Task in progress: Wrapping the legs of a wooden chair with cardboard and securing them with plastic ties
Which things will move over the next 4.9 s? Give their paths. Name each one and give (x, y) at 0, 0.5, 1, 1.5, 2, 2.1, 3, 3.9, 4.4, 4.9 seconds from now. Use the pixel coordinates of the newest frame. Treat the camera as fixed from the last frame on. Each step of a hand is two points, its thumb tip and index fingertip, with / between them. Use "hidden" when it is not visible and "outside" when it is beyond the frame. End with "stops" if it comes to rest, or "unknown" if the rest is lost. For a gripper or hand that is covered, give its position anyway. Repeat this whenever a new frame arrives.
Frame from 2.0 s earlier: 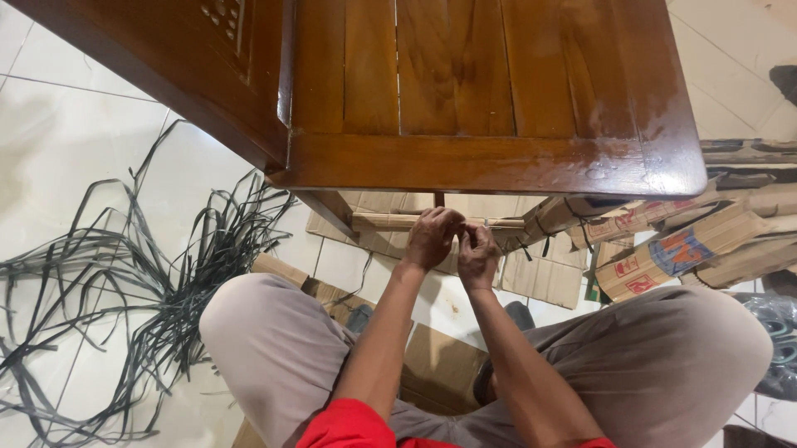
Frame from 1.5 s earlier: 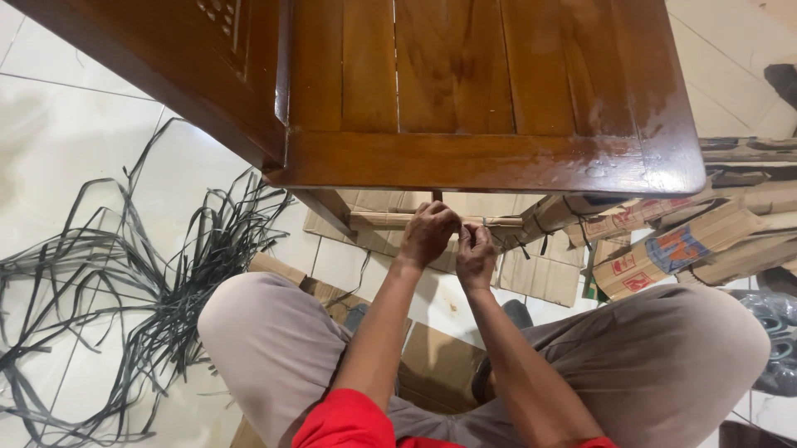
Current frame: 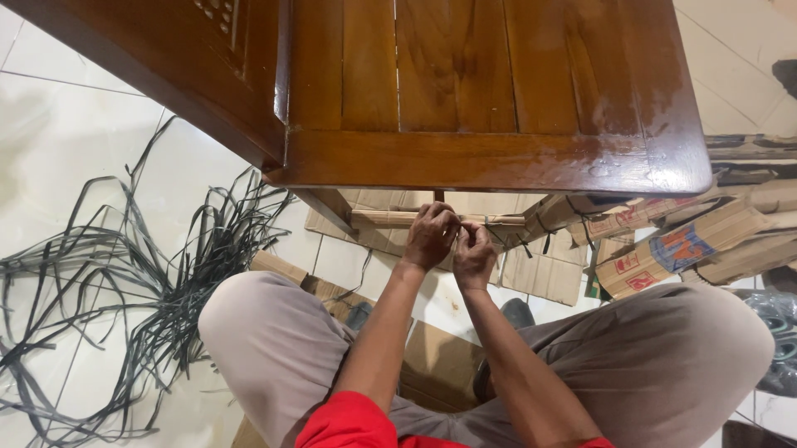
left hand: (455, 224)/(455, 228) (456, 224)/(453, 227) (456, 225)/(455, 227) (454, 225)/(453, 226) (452, 223)/(451, 226) (452, 224)/(451, 226) (450, 230)/(449, 223) (430, 226)/(429, 216) (425, 223)/(419, 214) (420, 221)/(418, 206)
right hand: (463, 227)/(461, 225) (462, 226)/(459, 224) (461, 225)/(457, 223) (461, 225)/(458, 223) (462, 226)/(465, 223) (462, 228)/(469, 225) (459, 232)/(470, 227) (463, 237)/(461, 238) stops

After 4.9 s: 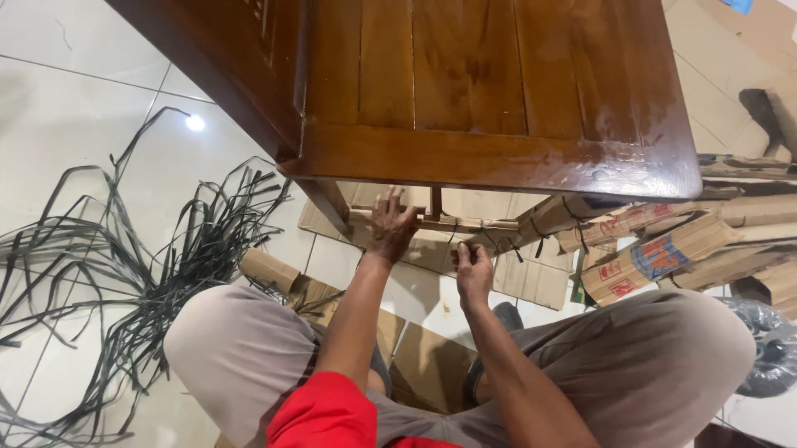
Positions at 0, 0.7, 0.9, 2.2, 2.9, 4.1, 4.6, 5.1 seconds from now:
varnished wooden chair: (440, 97) (440, 97) (440, 97) (443, 81) (426, 67) (453, 106) stops
folded cardboard strip: (433, 224) (435, 224) (435, 225) (442, 207) (452, 196) (471, 223) stops
black plastic tie: (455, 233) (487, 216) stops
flat cardboard sheet: (440, 248) (440, 248) (440, 248) (448, 231) (455, 214) (454, 221) stops
left hand: (418, 225)/(417, 210) (416, 221)/(417, 211) (418, 223)/(415, 215) (428, 213)/(421, 208) (433, 206)/(431, 200) (413, 256)/(419, 228) (339, 303)/(335, 299) (322, 300)/(323, 291)
right hand: (462, 244)/(459, 246) (454, 253)/(452, 252) (454, 252)/(453, 253) (488, 199)/(491, 220) (501, 179)/(502, 193) (422, 259)/(430, 264) (366, 289)/(368, 288) (363, 289)/(364, 289)

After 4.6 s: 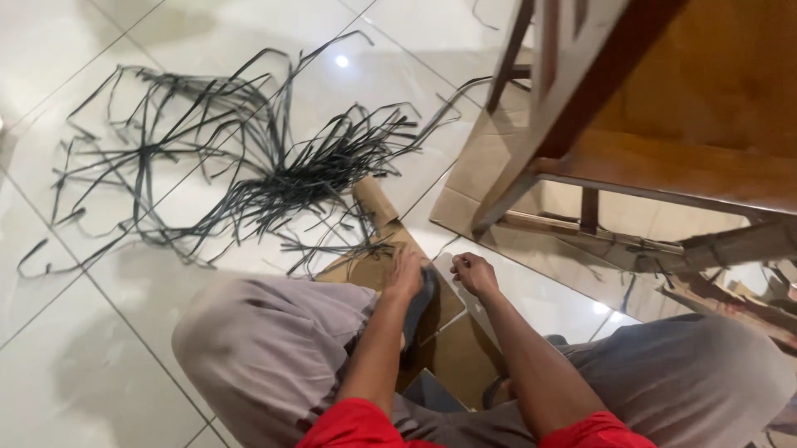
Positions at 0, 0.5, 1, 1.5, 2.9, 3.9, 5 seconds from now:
folded cardboard strip: (592, 243) (592, 243) (592, 243) (592, 243) (583, 229) (575, 237) (584, 227)
black plastic tie: hidden (378, 249) (445, 226) (470, 256) (548, 296) (542, 270) (554, 242)
left hand: (422, 264)/(417, 260) (410, 255)/(412, 248) (444, 214)/(439, 208) (467, 226)/(461, 219) (557, 226)/(544, 216) (540, 226)/(533, 216) (559, 222)/(550, 221)
right hand: (456, 261)/(455, 262) (454, 260)/(452, 261) (465, 221)/(456, 215) (467, 248)/(468, 251) (557, 279)/(555, 280) (557, 239)/(563, 233) (565, 240)/(557, 244)

